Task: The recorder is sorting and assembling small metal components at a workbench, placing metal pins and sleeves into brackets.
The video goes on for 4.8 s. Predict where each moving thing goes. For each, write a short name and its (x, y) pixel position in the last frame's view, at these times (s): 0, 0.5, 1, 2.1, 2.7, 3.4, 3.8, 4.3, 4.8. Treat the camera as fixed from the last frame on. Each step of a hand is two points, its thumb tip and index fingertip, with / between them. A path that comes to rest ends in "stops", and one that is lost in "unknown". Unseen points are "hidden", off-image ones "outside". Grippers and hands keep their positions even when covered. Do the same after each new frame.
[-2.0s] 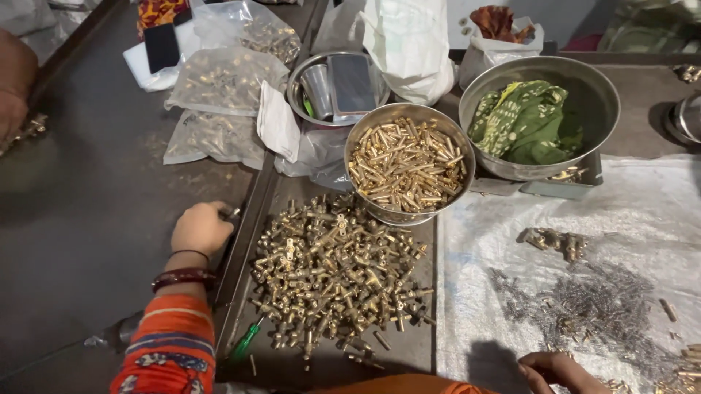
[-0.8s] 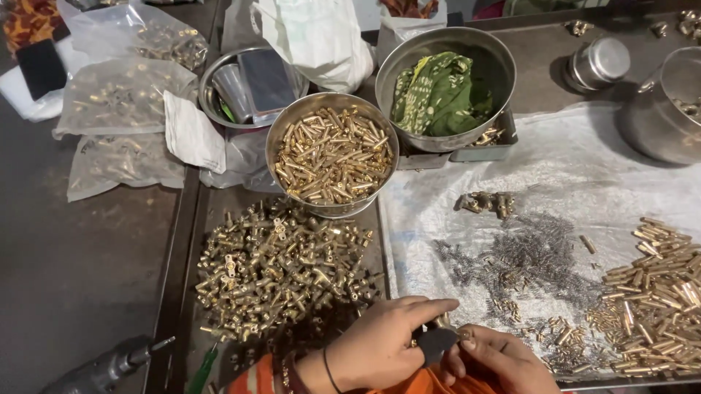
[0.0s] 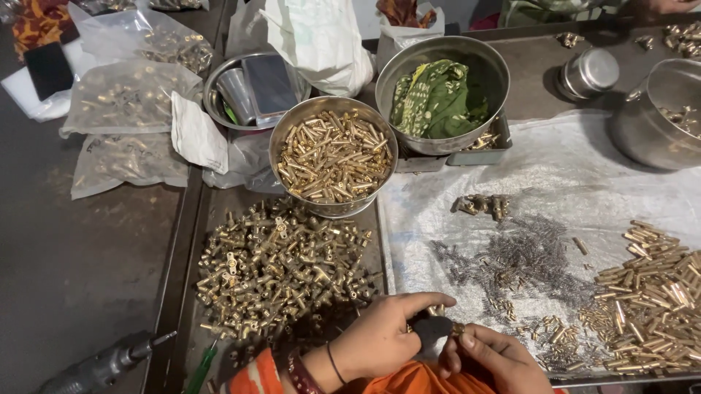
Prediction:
brass bracket: (457, 328) (448, 331) (445, 327) (443, 310) hidden hidden hidden hidden hidden
handful of brass brackets: (496, 206) (496, 206) (496, 206) (496, 206) (496, 206) (514, 214) (497, 229) (471, 252) (437, 281)
left hand: (418, 333)/(452, 302) (414, 335)/(445, 306) (415, 327)/(433, 312) (409, 315)/(428, 291) (404, 315)/(417, 302) (401, 325)/(410, 320) (431, 310)/(438, 314) (414, 314)/(422, 311) (413, 301)/(434, 293)
right hand: (466, 333)/(454, 355) (458, 342)/(445, 343) (459, 336)/(451, 324) (454, 324)/(451, 327) (453, 248)/(446, 250) (509, 228)/(509, 208) (533, 259)/(541, 237) (511, 291)/(510, 276) (454, 333)/(449, 322)

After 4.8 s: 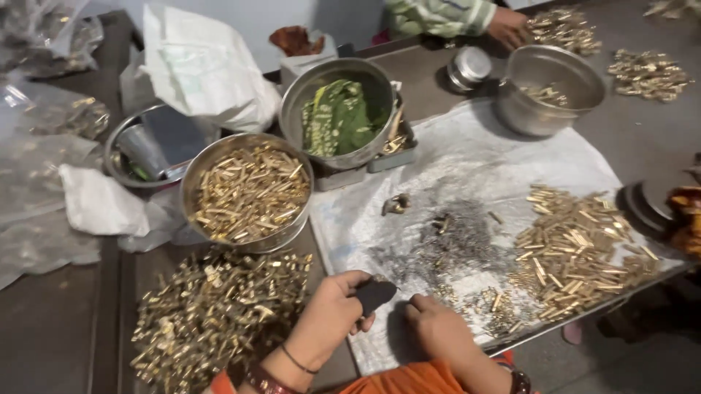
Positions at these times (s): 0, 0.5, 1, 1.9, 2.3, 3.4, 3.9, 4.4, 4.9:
handful of brass brackets: (378, 280) (412, 327) (385, 319) (380, 335) (376, 325) (354, 335) (374, 319) (395, 333) (381, 356)
left hand: (367, 305)/(385, 291) (410, 346)/(414, 321) (390, 339)/(384, 319) (386, 359)/(394, 339) (374, 344)/(385, 320) (365, 303)/(374, 326) (374, 284)/(390, 320) (390, 296)/(399, 316) (395, 309)/(394, 344)
right hand: (417, 323)/(411, 314) (430, 332)/(435, 323) (512, 248)/(512, 238) (402, 303)/(396, 297) (394, 308)/(391, 302) (493, 286)/(497, 281) (438, 285)/(435, 277) (410, 334)/(410, 315) (436, 243)/(436, 235)

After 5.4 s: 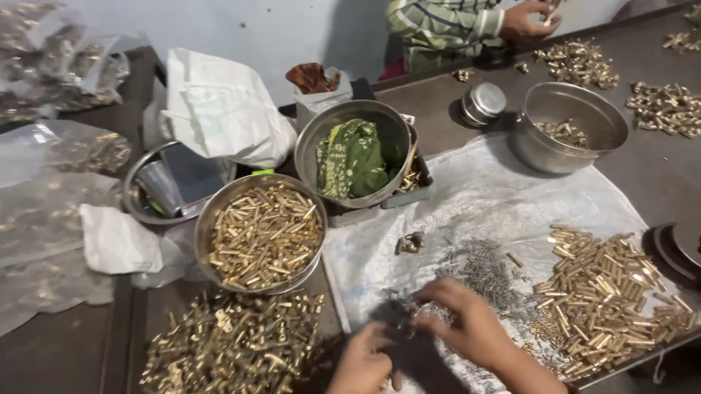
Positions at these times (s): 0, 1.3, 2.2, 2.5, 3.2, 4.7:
handful of brass brackets: hidden (392, 327) (390, 362) (399, 368) (399, 385) (379, 385)
brass sleeve: (515, 259) (515, 259) (454, 328) (429, 356) (411, 385) hidden
left hand: (407, 348)/(406, 338) (397, 341)/(412, 319) (399, 376)/(407, 368) (404, 387)/(418, 375) outside/(421, 387) (386, 344)/(399, 374)
right hand: (417, 323)/(417, 300) (447, 329)/(445, 319) (518, 257)/(523, 252) (446, 349)/(440, 339) (423, 374)/(421, 364) (452, 368)/(442, 349)

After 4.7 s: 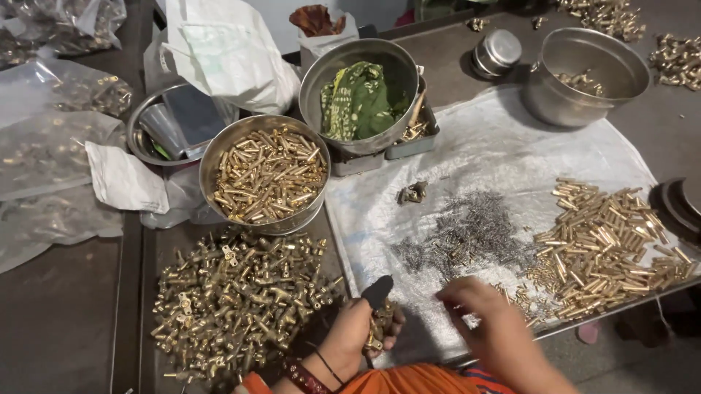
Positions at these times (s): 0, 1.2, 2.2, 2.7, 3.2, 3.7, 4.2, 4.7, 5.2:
handful of brass brackets: (379, 326) hidden (397, 286) (394, 296) (393, 309) (391, 338) (395, 325) (405, 333) (408, 342)
brass bracket: (413, 193) (418, 199) (406, 244) (399, 271) stops
left hand: (387, 290)/(398, 318) (404, 306)/(405, 325) (399, 305)/(403, 302) (398, 306)/(401, 293) (395, 323)/(401, 304) (390, 352)/(400, 324) (407, 340)/(413, 329) (419, 344)/(421, 349) (421, 358)/(430, 349)
right hand: (450, 313)/(441, 295) (423, 213)/(420, 193) (421, 210)/(415, 197) (450, 221)/(450, 212) (448, 301)/(445, 287) (426, 341)/(421, 325) (494, 301)/(498, 274) (524, 292)/(522, 285) (433, 336)/(423, 323)

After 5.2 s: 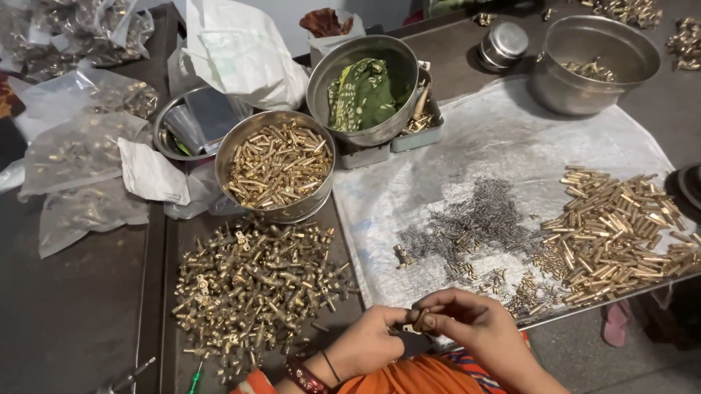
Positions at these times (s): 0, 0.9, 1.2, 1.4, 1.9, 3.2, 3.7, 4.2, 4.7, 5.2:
handful of brass brackets: (410, 326) (385, 327) (382, 322) (379, 316) (375, 316) (376, 314) (382, 317) (379, 316) (383, 320) (332, 293)
left hand: (422, 341)/(432, 333) (399, 295)/(412, 316) (392, 289)/(405, 309) (383, 277)/(397, 306) (378, 279)/(395, 302) (369, 279)/(395, 292) (378, 290)/(391, 287) (380, 288)/(393, 290) (381, 293)/(394, 290) (326, 279)/(339, 268)
right hand: (433, 319)/(425, 308) (484, 279)/(479, 269) (478, 281)/(471, 270) (480, 283)/(478, 274) (499, 269)/(507, 255) (453, 279)/(454, 267) (415, 306)/(415, 297) (420, 304)/(417, 295) (407, 308)/(407, 295) (413, 325)/(414, 315)

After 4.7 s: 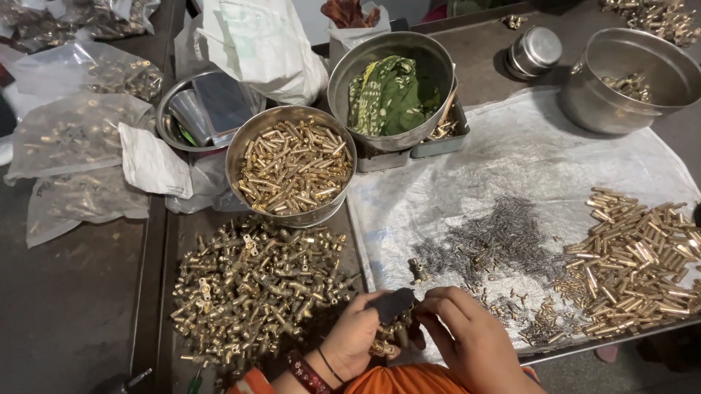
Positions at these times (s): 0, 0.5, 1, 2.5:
handful of brass brackets: (394, 331) (342, 299) hidden hidden
brass bracket: (417, 269) (417, 269) (419, 260) (429, 320)
left hand: (392, 303)/(406, 300) (336, 284)/(349, 273) (295, 276)/(285, 249) (421, 344)/(440, 326)
right hand: (424, 322)/(424, 309) (425, 338)/(427, 327) (432, 293)/(417, 274) (473, 306)/(475, 294)

